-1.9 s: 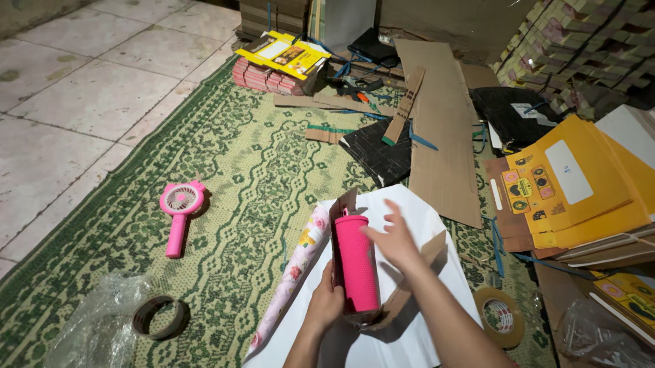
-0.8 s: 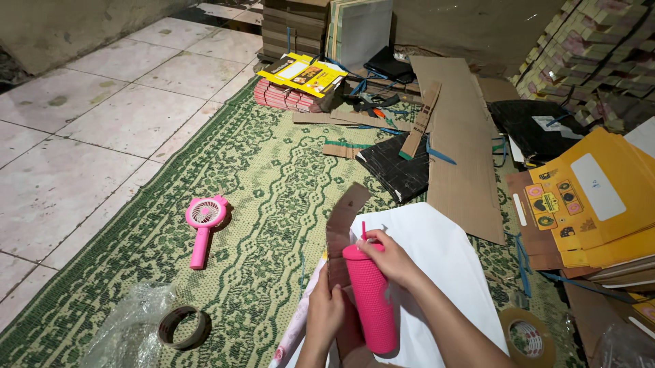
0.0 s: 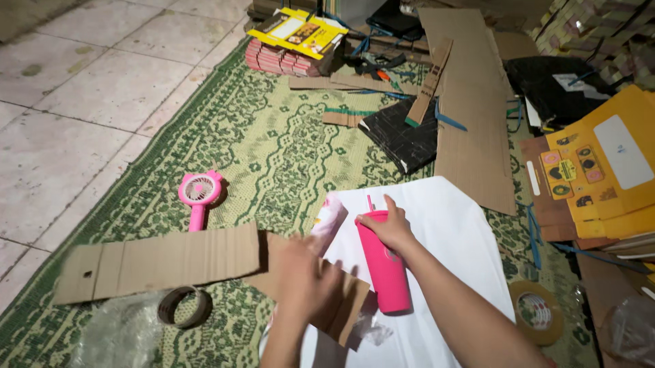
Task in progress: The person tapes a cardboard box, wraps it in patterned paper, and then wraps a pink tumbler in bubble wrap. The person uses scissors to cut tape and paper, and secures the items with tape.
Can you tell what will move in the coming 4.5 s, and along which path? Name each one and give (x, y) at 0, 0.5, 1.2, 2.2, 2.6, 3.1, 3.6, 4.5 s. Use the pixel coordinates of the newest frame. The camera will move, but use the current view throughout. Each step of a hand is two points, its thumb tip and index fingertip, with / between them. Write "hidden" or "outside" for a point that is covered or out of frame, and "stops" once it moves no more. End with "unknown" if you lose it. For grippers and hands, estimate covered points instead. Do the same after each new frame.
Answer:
pink tumbler with straw: (384, 262) (383, 261) (383, 261) (518, 231) (401, 261) (433, 256) (382, 279) (439, 290)
long folded cardboard strip: (230, 261) (168, 258) (175, 252) stops
floral wrapping paper with white back: (414, 271) (414, 271) (407, 291) (410, 257) (359, 227) (393, 293) (393, 279) (393, 279)
clear bubble wrap sleeve: (118, 332) (118, 332) (118, 332) (118, 332) (118, 332) (118, 332) (75, 367) (414, 298)
left hand: (341, 261)/(325, 231) (287, 313)/(257, 292) (287, 293)/(277, 282) (301, 244)/(302, 241) (288, 252)/(289, 238) (298, 261)/(292, 259) (82, 345)/(38, 352) (386, 285)/(389, 279)
right hand: (359, 218)/(388, 195) (455, 266)/(481, 248) (475, 263)/(499, 240) (488, 253)/(527, 231) (403, 274)/(411, 259) (428, 274)/(441, 249) (375, 291)/(386, 273) (457, 311)/(427, 282)

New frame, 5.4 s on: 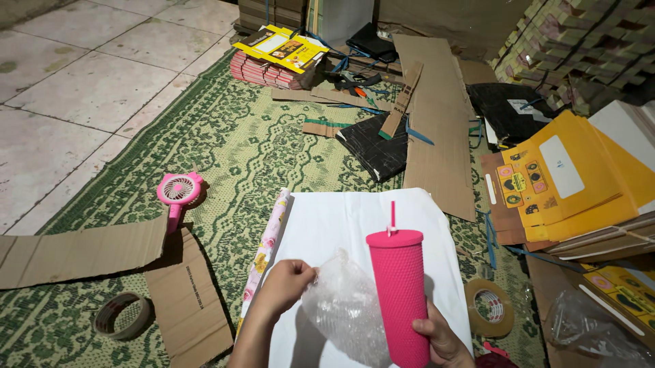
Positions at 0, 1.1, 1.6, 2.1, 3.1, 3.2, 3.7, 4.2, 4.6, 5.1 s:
pink tumbler with straw: (401, 296) (405, 247) (390, 212) (327, 219) (365, 235) (365, 231) (369, 258) (385, 248) (384, 250) (364, 272)
clear bubble wrap sleeve: (343, 307) (344, 278) (352, 288) (343, 340) (349, 317) (349, 314) (347, 328) (333, 284) (330, 290) (343, 318)
left hand: (317, 266)/(313, 278) (347, 272)/(346, 237) (352, 287)/(335, 224) (321, 255)/(298, 207) (312, 254)/(336, 233) (318, 266)/(336, 240) (335, 262)/(337, 261) (332, 263)/(324, 268) (341, 270)/(342, 265) (344, 269)/(332, 245)
right hand: (417, 318)/(401, 289) (371, 290)/(386, 255) (358, 250)/(388, 213) (350, 267)/(347, 226) (384, 210)/(362, 213) (389, 207)/(365, 212) (388, 231)/(369, 223) (384, 263)/(393, 230) (371, 281)/(385, 243) (357, 280)/(381, 245)

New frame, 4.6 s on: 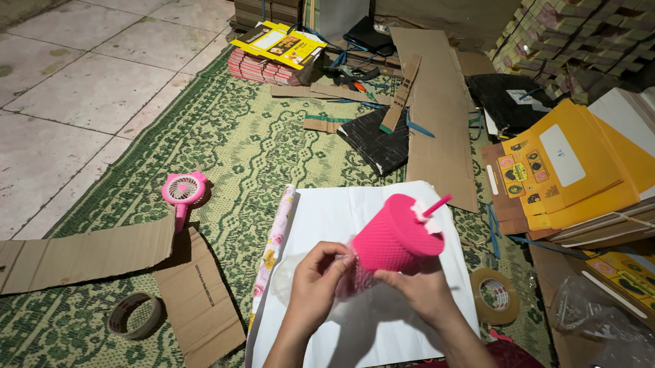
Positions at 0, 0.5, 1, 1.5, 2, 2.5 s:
pink tumbler with straw: (392, 240) (373, 262) (335, 274) (356, 287) (354, 261) (359, 275)
clear bubble wrap sleeve: (346, 276) (359, 302) (355, 320) (372, 312) (360, 309) (357, 318)
left hand: (351, 260)/(352, 255) (354, 259)/(341, 236) (309, 238)/(307, 218) (335, 250)/(335, 222) (326, 245)/(336, 241) (317, 259)/(326, 245)
right hand: (380, 270)/(393, 234) (367, 270)/(388, 236) (374, 285)/(370, 281) (392, 245)/(390, 243) (362, 208)/(369, 205) (370, 227)/(375, 212)

